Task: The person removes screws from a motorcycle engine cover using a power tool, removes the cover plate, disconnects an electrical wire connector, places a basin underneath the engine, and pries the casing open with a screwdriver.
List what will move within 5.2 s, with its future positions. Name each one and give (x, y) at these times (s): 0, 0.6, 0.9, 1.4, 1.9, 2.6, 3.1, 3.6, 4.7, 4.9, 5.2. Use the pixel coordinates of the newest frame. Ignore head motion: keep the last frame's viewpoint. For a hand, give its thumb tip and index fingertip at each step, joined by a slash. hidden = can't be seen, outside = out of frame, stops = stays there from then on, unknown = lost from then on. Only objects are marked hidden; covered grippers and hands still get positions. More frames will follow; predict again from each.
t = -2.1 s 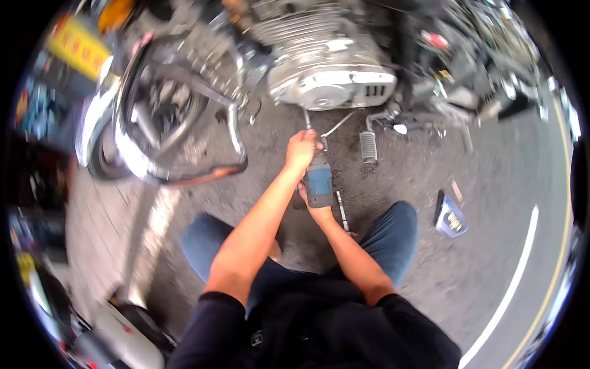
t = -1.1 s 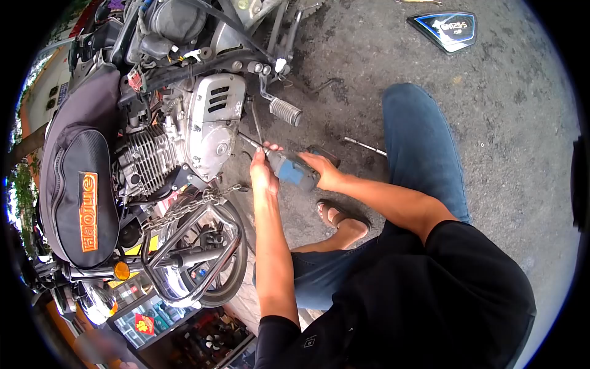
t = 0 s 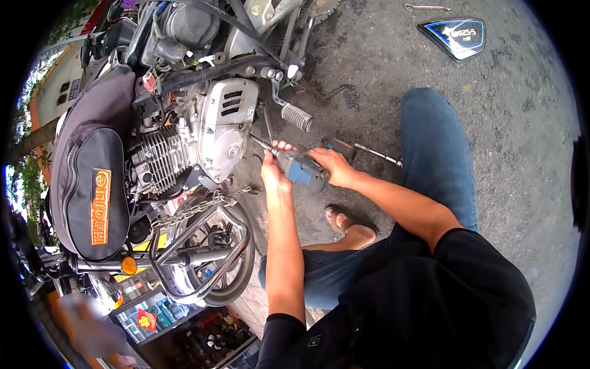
blue and grey cordless impact wrench: (302, 171) (308, 170) (309, 169) (305, 155) (311, 158) (346, 202) (350, 206) (348, 201) (348, 201) (348, 201) hidden
left hand: (264, 150)/(277, 142) (268, 150)/(281, 143) (266, 148)/(279, 140) (260, 140)/(272, 131) (264, 143)/(277, 134) (329, 179)/(327, 176) (330, 181)/(329, 178) (274, 233)/(292, 237) outside outside outside
right hand: (314, 172)/(309, 156) (314, 180)/(309, 164) (314, 180)/(309, 161) (300, 179)/(297, 164) (310, 180)/(308, 169) (367, 211)/(351, 186) (368, 201)/(362, 192) (328, 278)/(334, 269) (264, 332)/(265, 321) (284, 321)/(296, 319) (231, 322)/(235, 321)

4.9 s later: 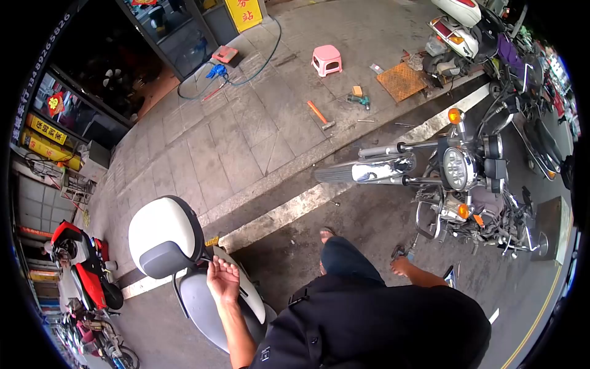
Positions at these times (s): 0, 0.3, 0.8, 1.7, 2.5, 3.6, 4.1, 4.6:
left hand: (209, 263)/(215, 259) (202, 206)/(207, 203) (190, 134)/(195, 135) (222, 66)/(221, 72) (246, 17)/(246, 21) outside (295, 6)/(295, 10) (285, 11)/(285, 15)
right hand: (387, 264)/(388, 268) (352, 220)/(354, 223) (307, 124)/(307, 126) (315, 43)/(316, 46) (296, 49)/(295, 52) outside (297, 48)/(296, 54) (287, 54)/(286, 57)

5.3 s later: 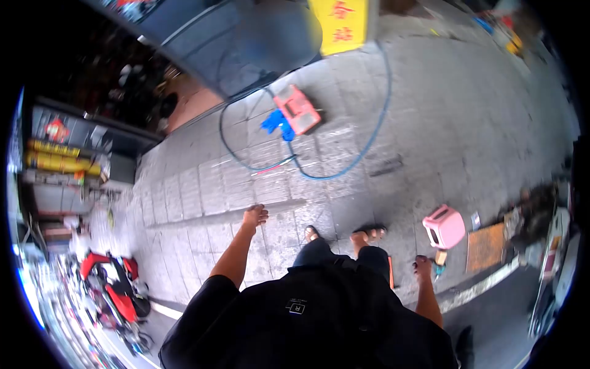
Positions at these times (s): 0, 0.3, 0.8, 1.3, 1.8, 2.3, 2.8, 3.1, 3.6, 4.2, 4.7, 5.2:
left hand: (262, 205)/(264, 206) (234, 263)/(238, 262) (223, 263)/(225, 262) (165, 190)/(168, 189) (133, 137)/(135, 136) (151, 104)/(153, 106) (174, 42)/(175, 43) (181, 38)/(182, 40) (204, 15)/(204, 16) (219, 2)/(219, 4) (213, 3)/(212, 4) (216, 1)/(214, 2)
right hand: (417, 258)/(416, 257) (359, 214)/(359, 214) (263, 160)/(265, 161) (180, 131)/(183, 132) (200, 107)/(201, 109) (187, 81)/(188, 83) (193, 66)/(194, 67) (213, 30)/(214, 32) (223, 26)/(224, 29) (240, 13)/(241, 15) (295, 9)/(297, 11) (295, 13)/(296, 15)

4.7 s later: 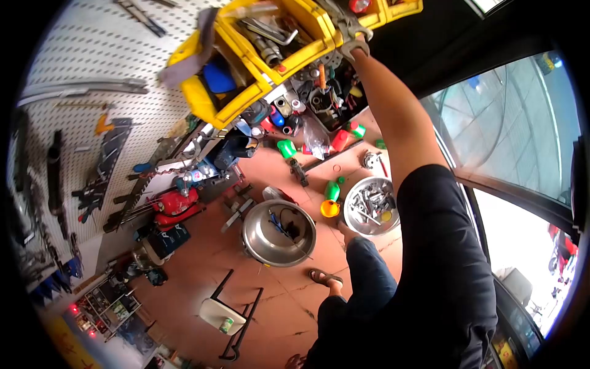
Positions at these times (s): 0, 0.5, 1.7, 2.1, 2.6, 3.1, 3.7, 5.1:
slim metal screwdriver bit: hidden hidden (311, 337) (375, 343) (474, 324) (526, 262) (555, 198) hidden
small dark socket adapter: hidden hidden (325, 331) (395, 339) (458, 330) (499, 294) hidden hidden
left hand: (294, 347)/(298, 349) (292, 346)/(297, 347) (311, 340)/(312, 331) (369, 348)/(371, 343) (471, 328)/(470, 326) (514, 286)/(511, 280) (555, 203)/(553, 201) unknown
right hand: (335, 36)/(344, 29) (340, 44)/(346, 39) (321, 336)/(323, 328) (389, 346)/(392, 335) (458, 331)/(457, 328) (500, 293)/(498, 291) (517, 261)/(516, 262) (563, 174)/(562, 174)

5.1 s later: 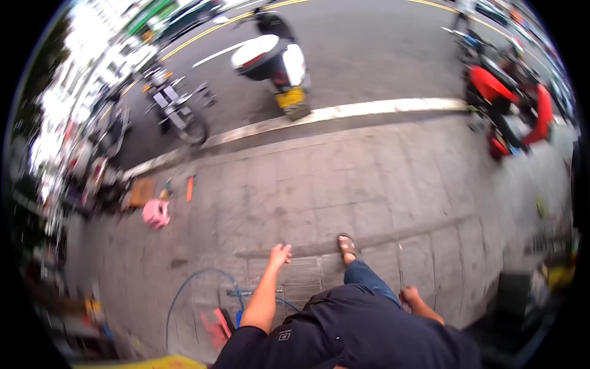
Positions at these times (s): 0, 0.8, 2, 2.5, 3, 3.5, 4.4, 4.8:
slim metal screwdriver bit: hidden (254, 227) (203, 215) (180, 239) (168, 233) (161, 235) (162, 226) (190, 208)
left hand: (289, 245)/(288, 251) (260, 228)/(262, 230) (205, 210)/(209, 212) (181, 235)/(184, 230) (168, 228)/(170, 224) (161, 230)/(162, 228) (160, 221)/(163, 223) (186, 203)/(188, 202)
right hand: (400, 290)/(399, 291) (306, 145)/(307, 147) (187, 138)/(190, 139) (160, 182)/(161, 182) (148, 201)/(149, 200) (133, 219)/(134, 218) (135, 241)/(136, 239) (126, 239)/(127, 237)

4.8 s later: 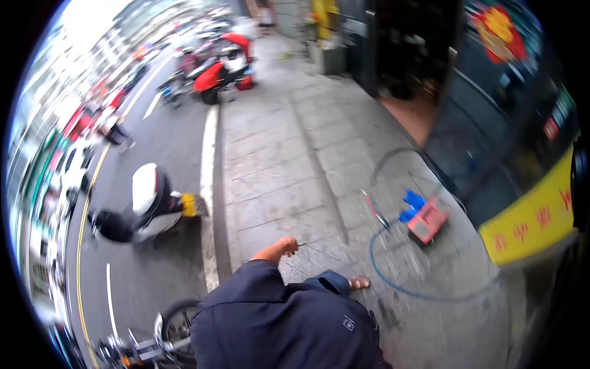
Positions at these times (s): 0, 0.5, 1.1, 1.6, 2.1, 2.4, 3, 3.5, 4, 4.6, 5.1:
slim metal screwdriver bit: (301, 244) hidden hidden outside outside outside outside (218, 322) (207, 316) (133, 277) (130, 294)
small dark socket adapter: hidden hidden hidden hidden outside (345, 350) hidden hidden (191, 216) (141, 240) (119, 252)
left hand: (296, 250)/(295, 254) (441, 272)/(436, 271) (439, 350)/(436, 347) outside/(443, 368) outside outside outside (223, 325)/(224, 326) (208, 317)/(211, 317) (134, 276)/(136, 276) (129, 291)/(130, 289)
right hand: (386, 343)/(381, 344) outside outside outside outside (347, 355)/(349, 349) (329, 290)/(330, 290) (277, 268)/(280, 268) (189, 217)/(192, 218) (168, 225)/(171, 226) (119, 253)/(121, 252)

